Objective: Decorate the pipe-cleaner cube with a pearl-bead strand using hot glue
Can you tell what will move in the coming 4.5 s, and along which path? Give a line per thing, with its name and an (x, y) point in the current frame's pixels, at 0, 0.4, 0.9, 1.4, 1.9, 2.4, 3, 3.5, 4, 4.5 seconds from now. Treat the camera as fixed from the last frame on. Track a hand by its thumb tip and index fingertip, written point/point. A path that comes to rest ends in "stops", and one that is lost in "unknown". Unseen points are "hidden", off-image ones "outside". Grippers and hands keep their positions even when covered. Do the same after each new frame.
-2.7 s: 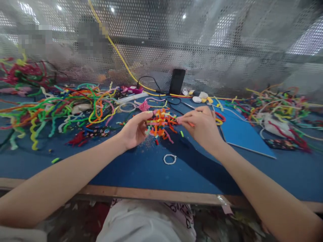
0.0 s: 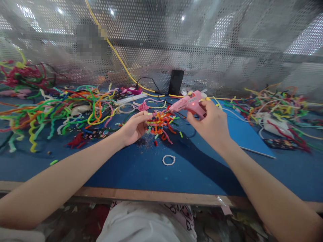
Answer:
multicolored pipe-cleaner cube: (157, 124) (156, 124) (153, 118) (150, 136) (151, 137) (146, 129) stops
pink hot glue gun: (190, 104) (191, 103) (190, 107) (188, 110) (188, 108) (186, 109) (184, 110) (181, 112) stops
left hand: (154, 117)/(146, 118) (153, 116)/(147, 118) (151, 111)/(148, 113) (154, 131)/(153, 130) (155, 133)/(158, 122) (141, 132)/(151, 129) (153, 122)/(152, 120) (155, 125)/(153, 125) (153, 121)/(155, 122) (154, 122)/(153, 125)

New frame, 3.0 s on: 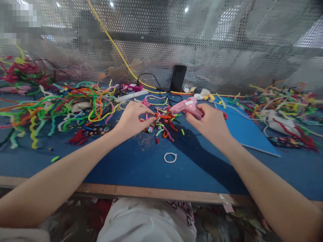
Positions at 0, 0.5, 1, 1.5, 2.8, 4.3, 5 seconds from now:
left hand: (155, 119)/(153, 117) (156, 122)/(155, 122) (154, 118)/(156, 119) (156, 119)/(154, 122) (149, 113)/(144, 112) (144, 115)/(146, 102) (157, 114)/(157, 117)
right hand: (188, 116)/(194, 117) (184, 117)/(190, 117) (184, 117)/(190, 116) (185, 117)/(190, 116) (186, 116)/(190, 111) (185, 117)/(189, 112) (183, 117)/(187, 109)

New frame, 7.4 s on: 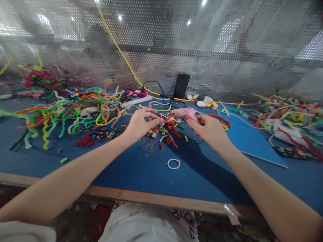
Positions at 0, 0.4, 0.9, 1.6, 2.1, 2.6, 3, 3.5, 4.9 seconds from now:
pink hot glue gun: (186, 114) (187, 114) (188, 114) (189, 114) (189, 114) (188, 113) (188, 114) (186, 114) (192, 111)
left hand: (162, 120)/(160, 121) (153, 105)/(153, 112) (154, 112)/(151, 113) (147, 106)/(142, 117) (154, 114)/(149, 113) (154, 113)/(150, 116) (152, 116)/(152, 111) (157, 120)/(157, 118) (145, 116)/(152, 115)

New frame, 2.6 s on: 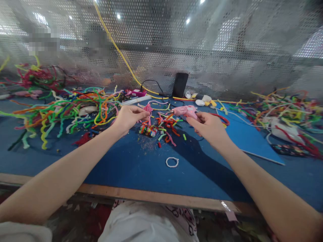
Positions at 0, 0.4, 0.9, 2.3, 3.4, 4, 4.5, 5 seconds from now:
multicolored pipe-cleaner cube: (148, 130) (148, 130) (148, 130) (148, 130) (152, 133) (156, 128) (154, 121) (152, 117)
pink hot glue gun: (186, 112) (186, 112) (184, 113) (190, 109) (192, 109) (192, 108) stops
left hand: (152, 112)/(148, 115) (151, 115)/(150, 110) (155, 119)/(155, 117) (143, 115)/(150, 114) (155, 130)/(158, 132) (159, 130)/(158, 127) (150, 118)/(150, 115) (150, 112)/(152, 106)
right hand: (186, 119)/(191, 123) (186, 119)/(191, 123) (184, 120)/(189, 124) (187, 118)/(192, 120) (188, 118)/(195, 122) (189, 118)/(195, 119) stops

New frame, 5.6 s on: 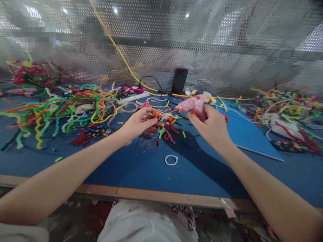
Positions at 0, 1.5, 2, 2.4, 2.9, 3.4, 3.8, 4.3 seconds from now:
pink hot glue gun: (193, 105) (192, 107) (200, 102) (189, 108) (187, 108) (188, 108) (188, 107) (194, 104)
right hand: (190, 114)/(197, 118) (188, 118)/(195, 114) (192, 113)/(201, 112) (185, 118)/(194, 118) (185, 118)/(192, 119) (188, 118)/(197, 120) (190, 117)/(200, 120) (193, 114)/(198, 110)

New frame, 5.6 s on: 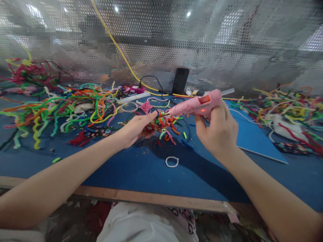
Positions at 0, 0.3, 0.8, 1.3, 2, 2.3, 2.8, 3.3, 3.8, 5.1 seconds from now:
multicolored pipe-cleaner cube: (155, 125) (157, 124) (155, 119) (155, 119) (152, 121) (149, 115) (156, 128) (164, 127) (160, 125) (157, 124)
pink hot glue gun: (198, 105) (198, 104) (197, 105) (196, 106) (193, 113) (195, 126) (190, 120) (190, 120) (190, 120) hidden
white pearl-bead loop: (172, 162) (172, 162) (172, 162) (172, 162) (172, 162) (172, 162) (176, 156) (180, 140) (171, 145) (167, 133)
left hand: (159, 112)/(161, 124) (158, 111)/(160, 121) (154, 108)/(159, 117) (153, 109)/(157, 116) (153, 106)/(152, 116) (147, 98)/(144, 112) (155, 112)/(149, 127) (157, 118)/(158, 122) (151, 116)/(157, 121) (152, 121)/(147, 113)
right hand: (197, 114)/(200, 104) (200, 113)/(201, 102) (202, 113)/(201, 105) (199, 115)/(200, 106) (194, 122)/(196, 117) (182, 129)/(181, 130) (176, 155)/(178, 154) (178, 133)/(175, 129) (172, 143)/(178, 131) (171, 135)/(175, 124)

